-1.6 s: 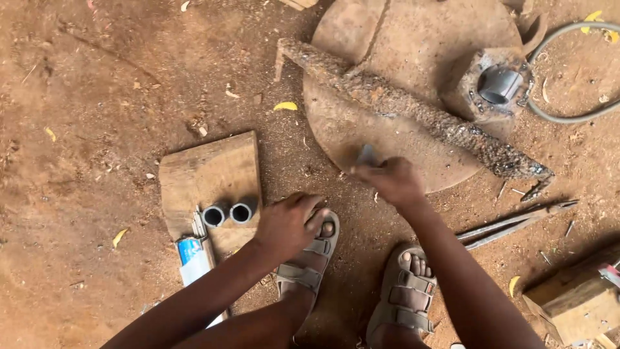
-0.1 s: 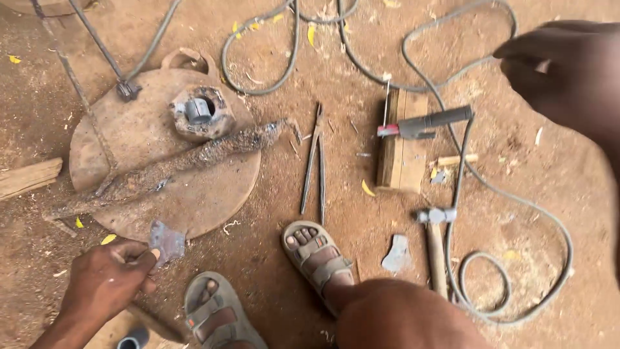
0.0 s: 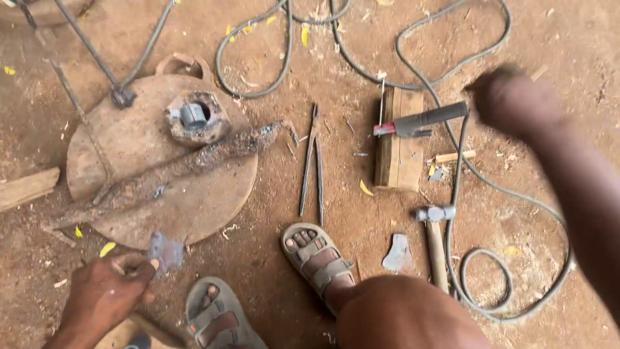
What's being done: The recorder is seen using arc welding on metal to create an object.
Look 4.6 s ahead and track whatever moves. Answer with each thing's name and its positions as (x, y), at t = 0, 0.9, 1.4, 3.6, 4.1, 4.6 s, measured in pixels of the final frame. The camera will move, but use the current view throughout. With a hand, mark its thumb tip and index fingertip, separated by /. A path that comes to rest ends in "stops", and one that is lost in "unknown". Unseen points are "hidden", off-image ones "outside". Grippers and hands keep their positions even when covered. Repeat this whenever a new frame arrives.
flat grey metal plate piece: (166, 252) (165, 272) (187, 129) (218, 210) stops
welding electrode holder with rod: (421, 121) (436, 94) (385, 108) (399, 160) (397, 160) (380, 163)
short steel pipe piece: (193, 115) (193, 115) (193, 115) (208, 120) (203, 119) (182, 119)
left hand: (151, 265)/(148, 266) (160, 284)/(157, 286) (185, 141)/(185, 142) (180, 125)/(183, 116) (178, 131)/(182, 123) (208, 223)/(193, 228)
right hand: (481, 90)/(473, 85) (436, 130)/(446, 103) (385, 138)/(382, 145) (399, 157)/(396, 158) (400, 146)/(394, 158) (380, 146)/(375, 151)

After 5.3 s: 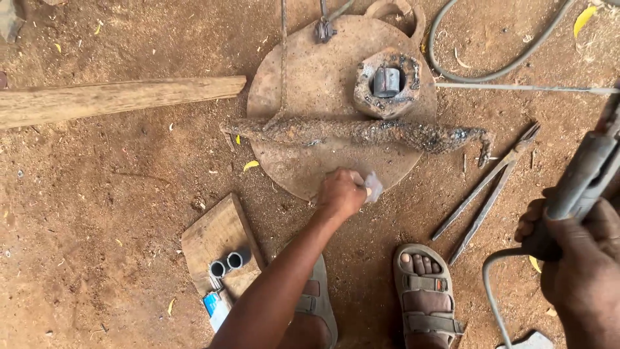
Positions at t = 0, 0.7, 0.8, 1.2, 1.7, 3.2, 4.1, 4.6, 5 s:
flat grey metal plate piece: (373, 186) (372, 61) stops
welding electrode holder with rod: (584, 176) (527, 121) (522, 122) (517, 122) (510, 120) (504, 117) stops
left hand: (361, 189)/(361, 183) (359, 58)/(359, 62) (360, 64)/(360, 64) (361, 66)/(361, 67) (361, 65)/(361, 66) (360, 67)/(356, 65) (369, 73)/(365, 69) (364, 73)/(363, 65) (364, 75)/(363, 72)
right hand: (555, 208)/(548, 202) (490, 165)/(499, 156) (487, 165)/(498, 156) (484, 162)/(496, 154) (478, 162)/(490, 156) (472, 162)/(484, 157) stops

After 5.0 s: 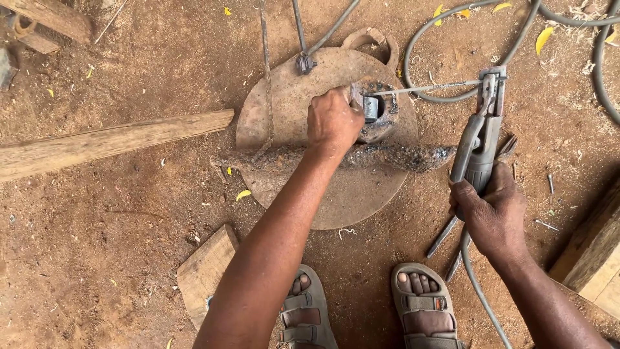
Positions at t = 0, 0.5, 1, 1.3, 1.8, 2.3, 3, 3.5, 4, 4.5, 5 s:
welding electrode holder with rod: (482, 139) (480, 139) (478, 139) (478, 139) (477, 141) (472, 141) (469, 142) (468, 141) (468, 141) stops
left hand: (350, 108)/(349, 105) (354, 107)/(351, 96) (354, 108)/(352, 102) (356, 108)/(353, 103) (357, 106)/(353, 103) (359, 104)/(355, 102) (364, 103)/(358, 100) (374, 93)/(359, 97) (360, 102)/(356, 99) stops

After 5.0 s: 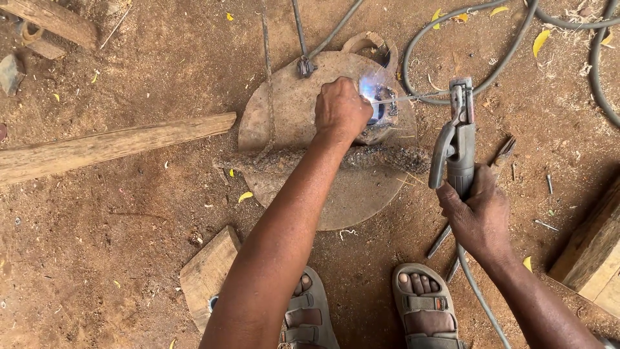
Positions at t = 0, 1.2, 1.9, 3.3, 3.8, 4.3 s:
welding electrode holder with rod: (459, 144) (458, 146) (456, 148) outside outside outside
left hand: (361, 104)/(354, 103) (361, 102)/(355, 101) (358, 101)/(354, 101) (382, 102)/(371, 104) (377, 110)/(371, 110) (381, 110)/(374, 109)
right hand: (444, 187)/(461, 182) (442, 187)/(460, 181) (440, 189)/(459, 180) outside outside outside

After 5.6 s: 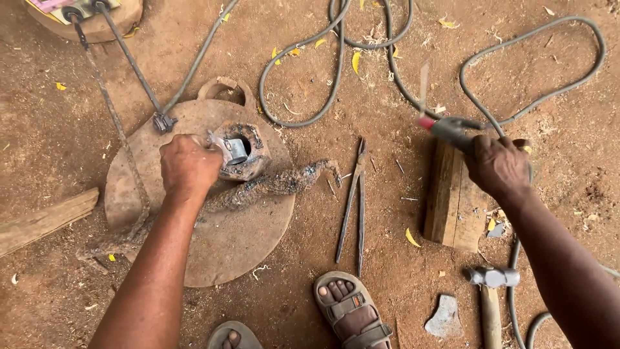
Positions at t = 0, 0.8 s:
flat grey metal plate piece: (219, 146) (313, 167)
welding electrode holder with rod: (453, 134) (512, 132)
short steel pipe piece: (235, 150) (340, 152)
left hand: (217, 148)/(208, 153) (309, 173)/(308, 176)
right hand: (467, 153)/(481, 153) (404, 224)/(396, 214)

